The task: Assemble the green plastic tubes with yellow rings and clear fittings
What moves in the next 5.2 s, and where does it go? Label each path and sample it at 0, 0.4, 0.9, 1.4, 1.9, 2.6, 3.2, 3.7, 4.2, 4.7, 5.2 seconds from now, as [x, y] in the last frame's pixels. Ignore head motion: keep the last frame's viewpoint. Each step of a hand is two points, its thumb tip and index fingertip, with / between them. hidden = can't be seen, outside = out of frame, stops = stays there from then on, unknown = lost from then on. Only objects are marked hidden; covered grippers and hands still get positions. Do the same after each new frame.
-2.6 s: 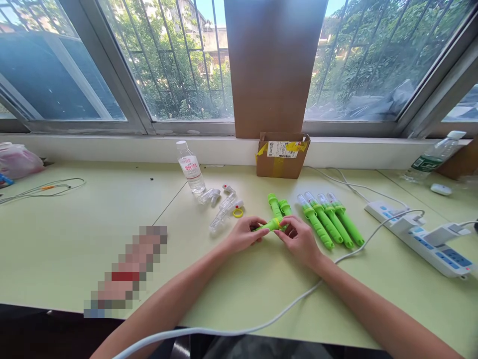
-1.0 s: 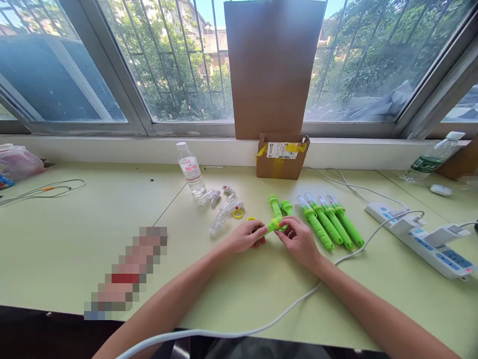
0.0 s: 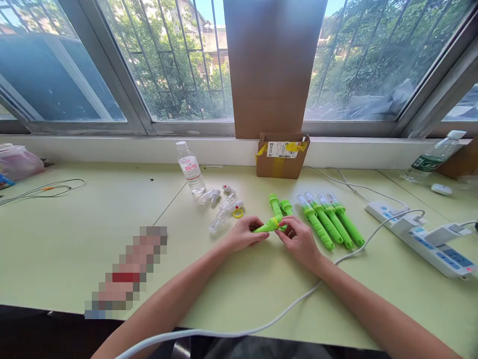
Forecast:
left hand: [271, 235]/[265, 233] [269, 229]/[267, 234] [269, 227]/[265, 235] [269, 235]/[264, 232] [269, 229]/[268, 231] [270, 235]/[262, 230] [269, 229]/[268, 230] [267, 225]/[266, 232] [270, 233]/[262, 231] [269, 228]/[269, 227] [268, 227]/[267, 226]

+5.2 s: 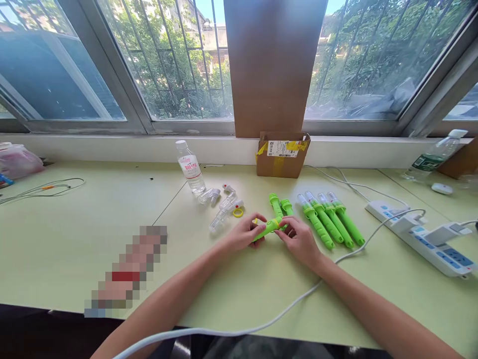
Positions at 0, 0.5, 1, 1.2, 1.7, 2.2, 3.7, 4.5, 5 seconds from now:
green plastic tube: [264, 230] [266, 228] [265, 221] [252, 216] [245, 210] [243, 211] [236, 207] [255, 222] [259, 227]
yellow ring: [276, 223] [276, 223] [274, 215] [258, 204] [248, 200] [244, 201] [236, 199] [263, 215] [267, 222]
small white insert with red dot: [238, 205] [238, 205] [238, 205] [238, 205] hidden hidden hidden [283, 211] [287, 212]
left hand: [268, 226]/[267, 225] [269, 227]/[266, 224] [269, 226]/[265, 220] [257, 210]/[256, 212] [256, 209]/[248, 213] [254, 208]/[248, 212] [246, 207]/[242, 209] [263, 223]/[254, 224] [267, 230]/[256, 230]
right hand: [277, 230]/[279, 228] [277, 230]/[280, 235] [276, 231]/[279, 230] [277, 231]/[278, 227] [282, 226]/[281, 223] [286, 219]/[286, 202] [244, 209]/[243, 207] [281, 215]/[278, 209] [290, 211]/[292, 200]

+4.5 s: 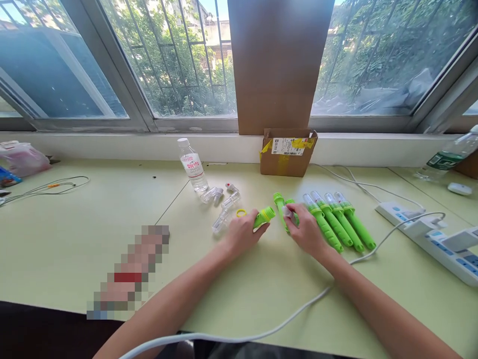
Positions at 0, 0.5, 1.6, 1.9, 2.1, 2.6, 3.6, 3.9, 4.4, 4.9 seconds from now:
green plastic tube: [258, 221] [262, 227] [262, 230] [262, 230] [263, 231] [257, 229] [253, 222] [254, 217] [262, 225] [262, 226]
yellow ring: [266, 214] [270, 222] [269, 227] [270, 228] [272, 229] [260, 225] [254, 217] [259, 212] [268, 221] [269, 224]
small white insert with red dot: [288, 211] [292, 213] [285, 224] [286, 228] [288, 227] [266, 209] [259, 201] [271, 201] [281, 217] [282, 220]
clear plastic cap: [230, 201] [230, 201] [230, 201] [230, 201] [230, 201] [230, 201] [270, 178] [303, 181] [289, 216] [289, 219]
left hand: [266, 223]/[257, 223] [270, 230]/[259, 230] [271, 234]/[260, 232] [270, 235]/[259, 233] [273, 236]/[262, 234] [264, 229]/[258, 233] [260, 223]/[254, 221] [262, 218]/[253, 216] [267, 228]/[260, 225] [269, 230]/[262, 227]
right hand: [285, 215]/[282, 209] [295, 211]/[297, 199] [282, 221]/[284, 220] [282, 221]/[286, 227] [283, 221]/[288, 227] [277, 205]/[273, 204] [265, 183]/[270, 162] [300, 180]/[305, 171] [283, 215]/[288, 209] [284, 215]/[284, 215]

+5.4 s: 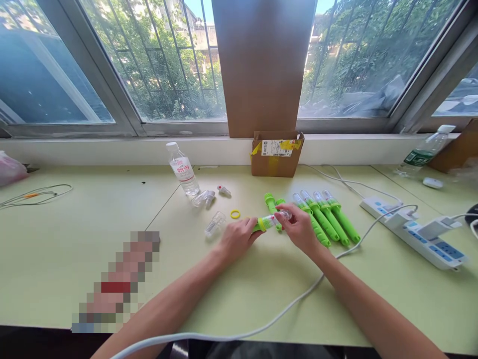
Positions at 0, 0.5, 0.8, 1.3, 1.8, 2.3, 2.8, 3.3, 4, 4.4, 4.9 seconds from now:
small white insert with red dot: [273, 219] [274, 222] [275, 223] [275, 224] [276, 226] [278, 228] hidden hidden hidden hidden hidden
clear plastic cap: [278, 218] [279, 220] [280, 221] [280, 223] [280, 225] [281, 228] [277, 226] [274, 228] [273, 228] [270, 228] [276, 227]
left hand: [261, 231]/[255, 228] [262, 232]/[256, 228] [263, 234]/[257, 229] [263, 234]/[257, 229] [263, 234]/[257, 230] [265, 237]/[259, 231] [259, 231]/[250, 228] [251, 230]/[248, 227] [246, 227]/[247, 226] [244, 225]/[247, 226] [257, 234]/[256, 232]
right hand: [276, 214]/[275, 211] [280, 216]/[277, 208] [281, 214]/[276, 209] [281, 214]/[276, 210] [282, 215]/[276, 206] [283, 212]/[282, 201] [276, 220]/[271, 215] [272, 226]/[267, 223] [269, 228]/[266, 222] [274, 227]/[269, 227] [282, 223]/[275, 223]

